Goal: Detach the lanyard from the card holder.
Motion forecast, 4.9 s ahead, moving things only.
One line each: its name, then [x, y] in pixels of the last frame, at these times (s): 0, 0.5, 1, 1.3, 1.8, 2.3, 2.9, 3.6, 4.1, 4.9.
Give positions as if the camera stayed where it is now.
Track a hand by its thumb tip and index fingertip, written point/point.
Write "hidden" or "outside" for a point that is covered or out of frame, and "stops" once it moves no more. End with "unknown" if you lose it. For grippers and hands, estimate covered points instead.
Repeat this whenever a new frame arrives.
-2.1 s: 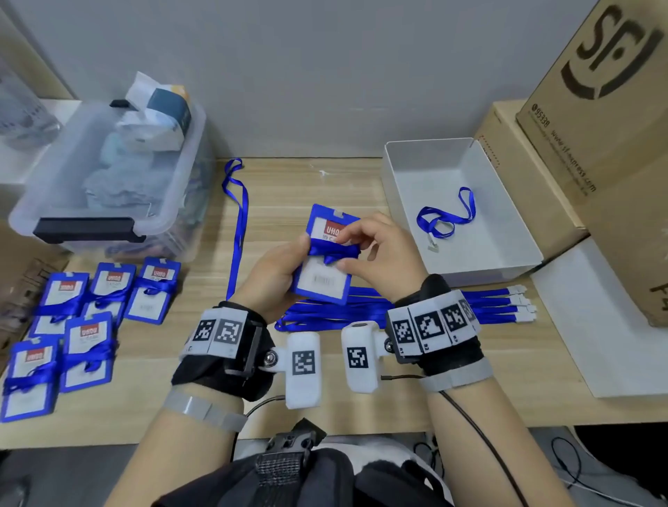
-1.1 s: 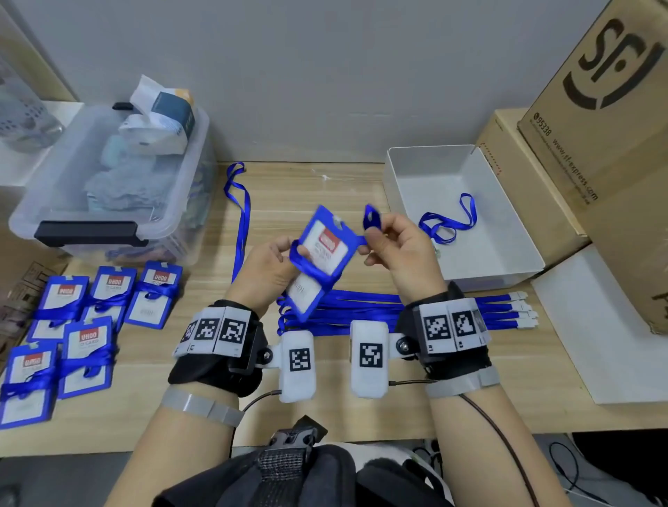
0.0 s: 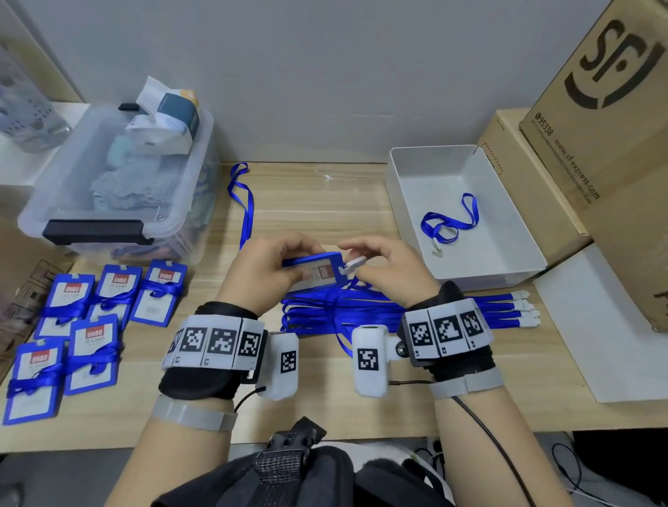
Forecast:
blue card holder: [311, 273] [309, 269] [330, 298] [330, 298] [334, 297] [329, 301] [326, 296] [314, 295] stops
blue lanyard with white clip: [348, 303] [377, 292] [348, 239] [327, 237] [331, 237] [335, 240] [338, 237] [350, 257] [360, 271] [363, 276]
left hand: [306, 270]/[323, 255] [309, 254]/[322, 218] [334, 255]/[340, 255] [334, 258]/[340, 254] [323, 249]/[344, 256] [326, 247]/[342, 263] [325, 244]/[342, 253] [329, 255]/[336, 252] [334, 263]/[333, 240] [338, 271]/[327, 245]
right hand: [350, 270]/[330, 247] [359, 235]/[352, 247] [332, 239]/[339, 225] [329, 246]/[327, 242] [325, 248]/[329, 241] [329, 255]/[334, 248] [331, 238]/[346, 232] [339, 232]/[341, 234] [345, 227]/[350, 233] [346, 235]/[355, 236]

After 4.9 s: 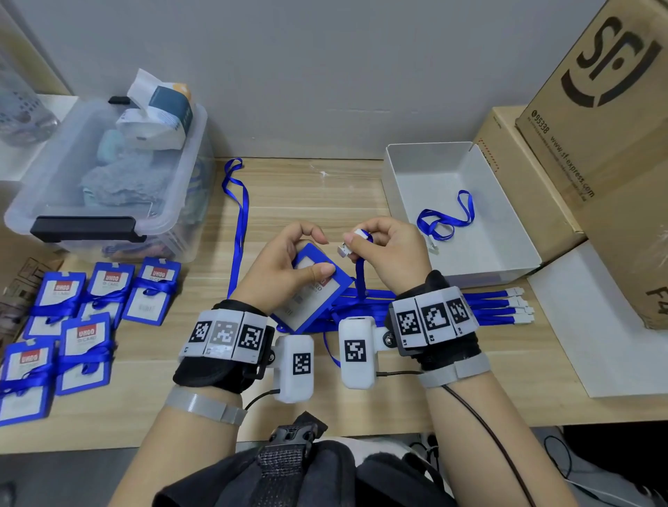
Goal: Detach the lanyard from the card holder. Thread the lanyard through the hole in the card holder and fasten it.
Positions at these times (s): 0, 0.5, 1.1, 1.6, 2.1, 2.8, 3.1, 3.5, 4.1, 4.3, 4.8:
blue card holder: [309, 289] [323, 305] [348, 280] [362, 257] [353, 255] [376, 282] [378, 285] [373, 285] [368, 284] [368, 278] [342, 281]
blue lanyard with white clip: [360, 274] [350, 241] [379, 271] [399, 251] [442, 220] [446, 224] stops
blue lanyard with white clip: hidden hidden hidden hidden hidden hidden hidden [419, 321] [417, 317] [428, 303] [399, 299]
left hand: [335, 269]/[324, 243] [348, 289]/[357, 262] [372, 258]/[384, 231] [377, 227]/[382, 215] [344, 218]/[359, 236] [371, 250]/[385, 263] [374, 254]/[386, 265] [370, 254]/[383, 266] [367, 253]/[375, 263] [363, 243]/[375, 257] [349, 240]/[361, 236]
right hand: [343, 233]/[352, 234] [378, 185]/[383, 196] [383, 236]/[363, 243] [425, 203]/[427, 205] [451, 216]/[457, 201] [496, 309]/[521, 304] [494, 320]/[503, 322] [507, 334]/[511, 329] [519, 317]/[510, 312] [499, 283]/[503, 283] [400, 261]/[408, 255]

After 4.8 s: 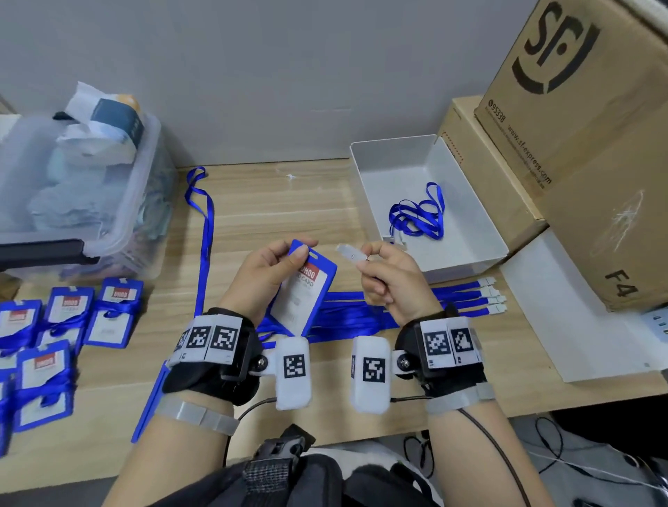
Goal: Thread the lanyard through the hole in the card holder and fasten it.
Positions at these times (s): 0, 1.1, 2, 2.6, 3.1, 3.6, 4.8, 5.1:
blue card holder: [301, 290] [277, 299] [279, 298] [285, 302] [289, 304] [287, 301] [286, 292] [283, 283]
blue lanyard with white clip: [360, 303] [330, 293] [327, 292] [326, 267] [327, 268] [323, 267] [360, 254] [354, 259]
left hand: [305, 247]/[317, 241] [289, 262]/[303, 251] [290, 253]/[308, 251] [306, 261]/[300, 276] [311, 264]/[313, 270] [302, 261]/[308, 263] [296, 267]/[294, 248] [293, 261]/[297, 251]
right hand: [360, 264]/[365, 258] [317, 261]/[316, 248] [311, 254]/[309, 251] [316, 262]/[311, 249] [316, 265]/[306, 257] [315, 266]/[301, 257] [325, 248]/[325, 247] [317, 255]/[319, 257]

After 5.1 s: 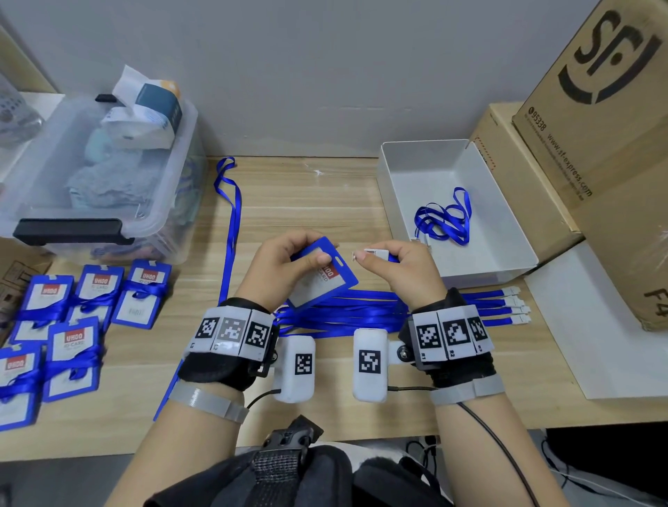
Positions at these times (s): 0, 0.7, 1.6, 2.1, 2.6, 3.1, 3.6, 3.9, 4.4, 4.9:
blue card holder: [317, 276] [315, 285] [314, 284] [313, 283] [325, 274] [285, 254] [236, 296] [247, 345] [253, 385] [254, 383]
blue lanyard with white clip: [390, 258] [382, 270] [376, 271] [374, 273] [385, 274] [357, 233] [315, 194] [297, 206] [270, 232] [254, 230]
left hand: [328, 256]/[334, 246] [333, 264]/[344, 231] [333, 261]/[342, 229] [331, 264]/[342, 236] [329, 267]/[328, 262] [289, 245]/[284, 240] [228, 280]/[232, 283] [234, 337]/[234, 336] [239, 373]/[225, 376] [227, 302]/[222, 294]
right hand: [352, 251]/[356, 253] [344, 270]/[345, 271] [336, 271]/[344, 274] [348, 268]/[343, 272] [363, 236]/[359, 254] [356, 240]/[352, 242] [340, 186]/[329, 162] [298, 171]/[299, 148] [252, 198]/[254, 176] [240, 187]/[230, 175]

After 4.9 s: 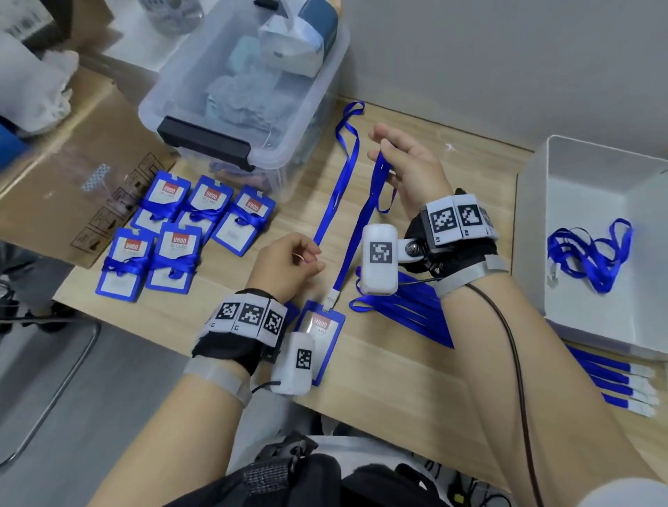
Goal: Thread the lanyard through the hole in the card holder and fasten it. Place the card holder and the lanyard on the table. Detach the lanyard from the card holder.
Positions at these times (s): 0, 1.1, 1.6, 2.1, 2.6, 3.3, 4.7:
blue card holder: [315, 341] [315, 341] [315, 341] [316, 339] [312, 358] stops
blue lanyard with white clip: [374, 197] [373, 168] [368, 184] stops
blue card holder: [243, 221] [243, 221] [243, 221] [243, 221] [243, 221] [244, 221] [421, 292]
blue lanyard with white clip: [246, 216] [246, 216] [246, 216] [246, 216] [246, 216] [247, 216] [504, 332]
left hand: [322, 262]/[321, 253] [368, 196]/[362, 203] [341, 217]/[343, 208] [287, 303]/[273, 281] [264, 259]/[254, 239] [240, 215]/[239, 190] [426, 291]/[431, 274]
right hand: [381, 146]/[372, 128] [393, 115]/[398, 108] [386, 206]/[382, 199] [320, 323]/[321, 297] [289, 277]/[297, 264] [263, 226]/[264, 207] [589, 271]/[589, 283]

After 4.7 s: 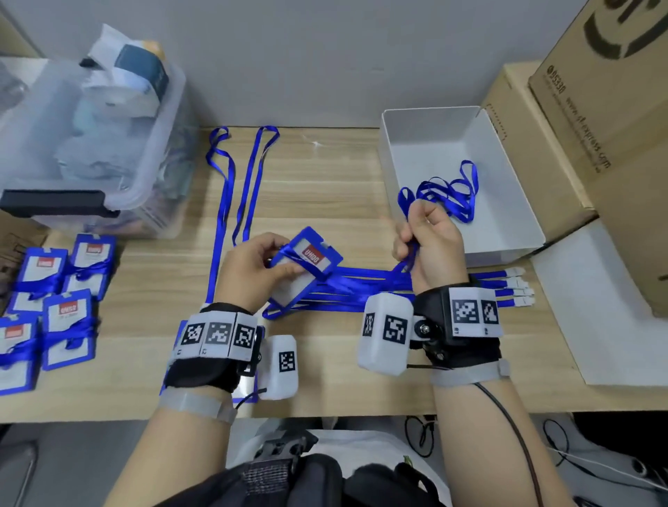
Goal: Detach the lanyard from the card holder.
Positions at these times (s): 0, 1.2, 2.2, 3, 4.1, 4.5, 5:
blue card holder: [301, 270] [284, 280] [298, 287] [303, 289] [301, 283] [293, 282] [289, 272]
blue lanyard with white clip: [371, 276] [353, 278] [302, 228] [306, 226] [312, 218] [323, 217] [336, 238]
left hand: [305, 267]/[298, 250] [296, 272]/[311, 218] [307, 242]/[311, 248] [302, 239]/[317, 245] [306, 228]/[319, 238] [317, 244]/[316, 233] [316, 251]/[304, 227]
right hand: [410, 204]/[409, 212] [351, 255]/[341, 247] [320, 238]/[315, 232] [308, 242]/[310, 231] [312, 224]/[327, 211] [319, 220]/[336, 203] [326, 212]/[340, 194]

